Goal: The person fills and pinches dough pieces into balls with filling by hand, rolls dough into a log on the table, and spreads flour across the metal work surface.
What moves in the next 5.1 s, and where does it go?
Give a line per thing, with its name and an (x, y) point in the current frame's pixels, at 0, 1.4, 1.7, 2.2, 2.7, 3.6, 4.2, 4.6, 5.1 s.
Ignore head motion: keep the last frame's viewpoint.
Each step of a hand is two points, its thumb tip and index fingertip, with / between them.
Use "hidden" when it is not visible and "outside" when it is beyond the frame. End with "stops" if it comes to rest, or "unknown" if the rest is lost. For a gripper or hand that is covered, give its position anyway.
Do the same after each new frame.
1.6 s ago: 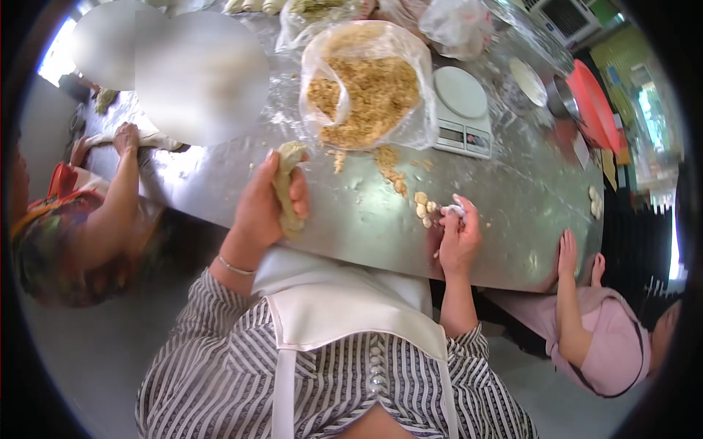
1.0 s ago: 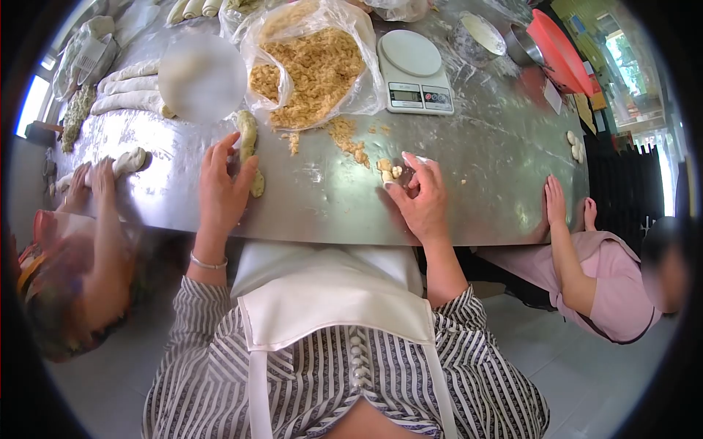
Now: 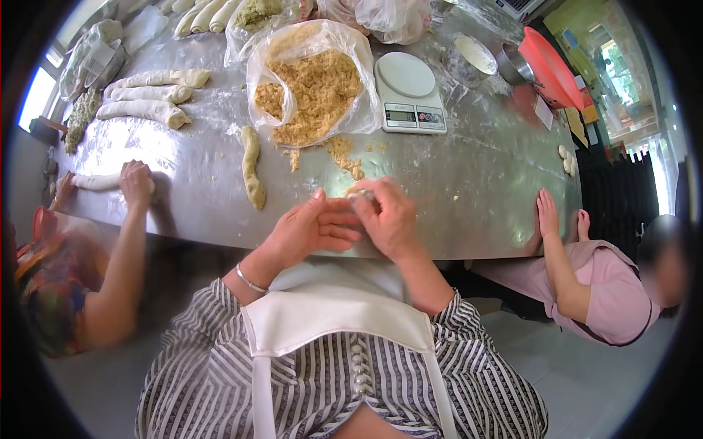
bunch of small dough scraps: (357, 193) hidden hidden hidden (393, 204) stops
plastic bag of golden filling: (312, 86) (312, 86) (312, 86) (312, 86) (312, 86) (312, 86) (314, 82) (315, 79) (323, 74)
left hand: (320, 191)/(348, 205) (354, 232)/(364, 235) (380, 194)/(384, 191) (403, 218)/(415, 204) (349, 197)/(362, 186) (252, 95)/(244, 82) (276, 80)/(264, 74) (287, 67)/(273, 71) (300, 55)/(288, 56)
right hand: (355, 199)/(360, 186) (412, 187)/(411, 174) (412, 201)/(411, 190) (424, 201)/(427, 196) (418, 203)/(419, 204) (436, 201)/(420, 213) stops

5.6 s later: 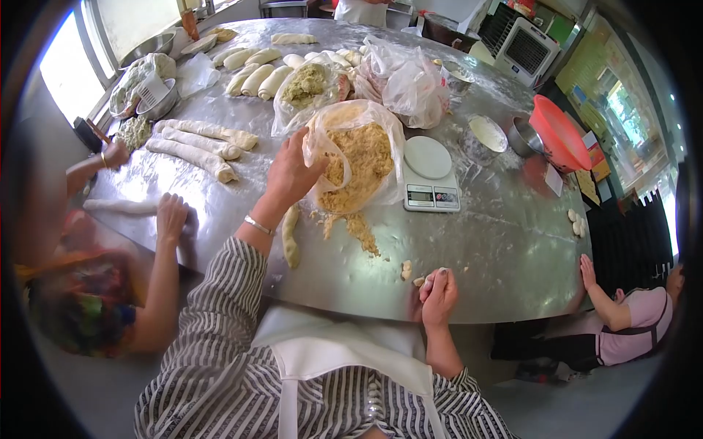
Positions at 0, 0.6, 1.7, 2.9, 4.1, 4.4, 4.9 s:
green paste log: (289, 234) (289, 234) (289, 234) (289, 234) (290, 231) (291, 232) (269, 218)
left hand: (327, 160)/(309, 133) (326, 181)/(328, 174) (284, 160)/(283, 158) (303, 74)/(300, 71) (294, 232)/(281, 218) (294, 230)/(285, 217) (260, 208)/(274, 203)
right hand: (444, 270)/(431, 282) (442, 269)/(429, 281) (439, 268)/(428, 281) (435, 271)/(426, 283) (431, 273)/(424, 281) stops

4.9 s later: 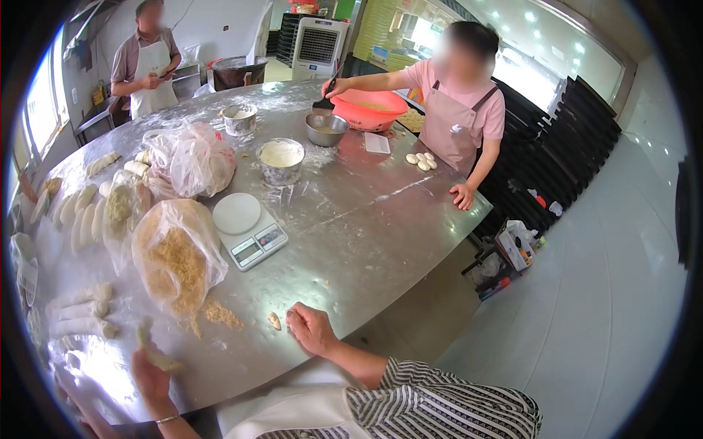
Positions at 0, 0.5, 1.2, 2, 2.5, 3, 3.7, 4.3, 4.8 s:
green paste log: (152, 349) (142, 357) (153, 364) (156, 367) stops
left hand: (139, 345)/(146, 334) (124, 348)/(134, 335) (133, 349)/(139, 332) stops

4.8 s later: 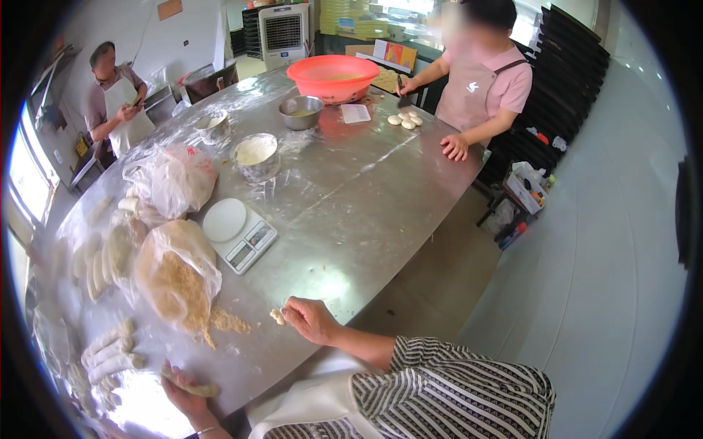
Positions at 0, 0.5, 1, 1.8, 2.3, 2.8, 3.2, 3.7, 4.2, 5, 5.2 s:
green paste log: (187, 385) (187, 384) (195, 372) (186, 362) (184, 360) (175, 366) stops
left hand: (160, 374)/(164, 361) (161, 371)/(164, 362) (169, 351)/(162, 345) (201, 379)/(178, 361) (200, 379)/(179, 362) (198, 381)/(176, 369) (198, 380)/(176, 369) (197, 380)/(175, 369) stops

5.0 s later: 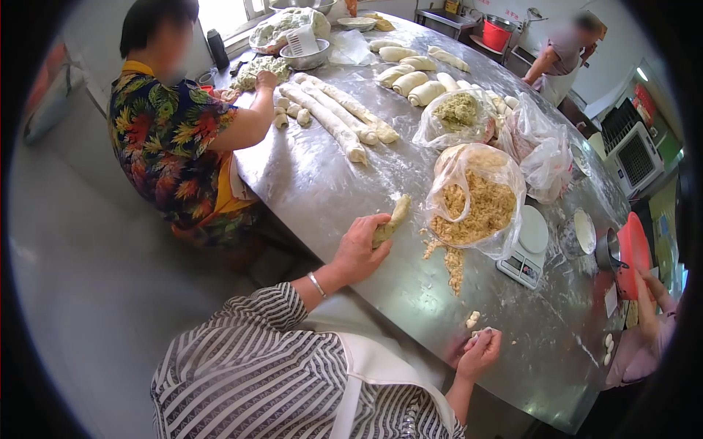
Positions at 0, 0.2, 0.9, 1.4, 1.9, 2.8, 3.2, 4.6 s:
round filled dough piece: hidden hidden (340, 179) (340, 179) (340, 179) (353, 187) (385, 198) (402, 252)
left hand: (386, 242)/(387, 219) (386, 241)/(386, 218) (385, 240)/(387, 216) (349, 215)/(349, 207) (332, 177)/(325, 167) (356, 187)/(365, 187) (392, 201)/(400, 204) (404, 247)/(414, 248)
right hand: (488, 330)/(479, 337) (488, 329)/(479, 336) (491, 327)/(479, 336) (489, 332)/(483, 337) (507, 266)/(504, 267) (414, 183)/(410, 179) (408, 196)/(404, 192) (476, 231)/(482, 219)

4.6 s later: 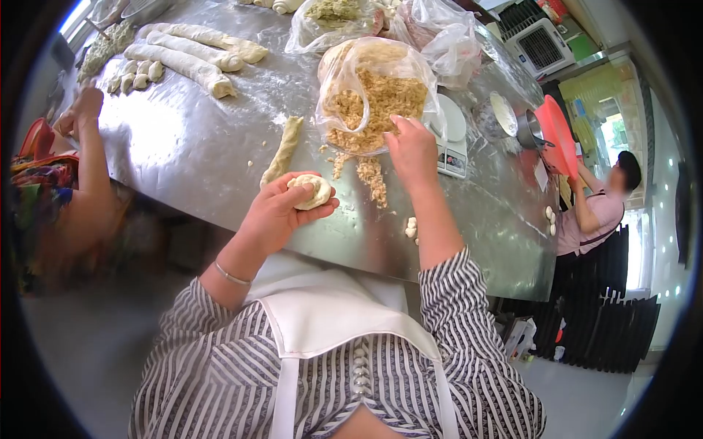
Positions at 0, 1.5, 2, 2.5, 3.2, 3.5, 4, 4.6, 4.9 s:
round filled dough piece: (310, 191) (379, 124) (364, 122) (393, 176) (418, 193) (425, 194) (438, 198) (443, 206) (440, 208)
left hand: (309, 181)/(320, 176) (384, 122)/(384, 121) (356, 116)/(368, 115) (384, 167)/(388, 152) (412, 180)/(410, 171) (411, 188)/(410, 173) (416, 195)/(415, 174) (419, 196)/(420, 187) (416, 196)/(420, 192)
right hand: (388, 134)/(391, 120) (391, 132)/(385, 124) (396, 134)/(403, 99) (358, 182)/(376, 129) (375, 188)/(391, 157) (383, 188)/(407, 149) (415, 179)/(406, 174) (464, 175)/(427, 164) (459, 180)/(417, 169)

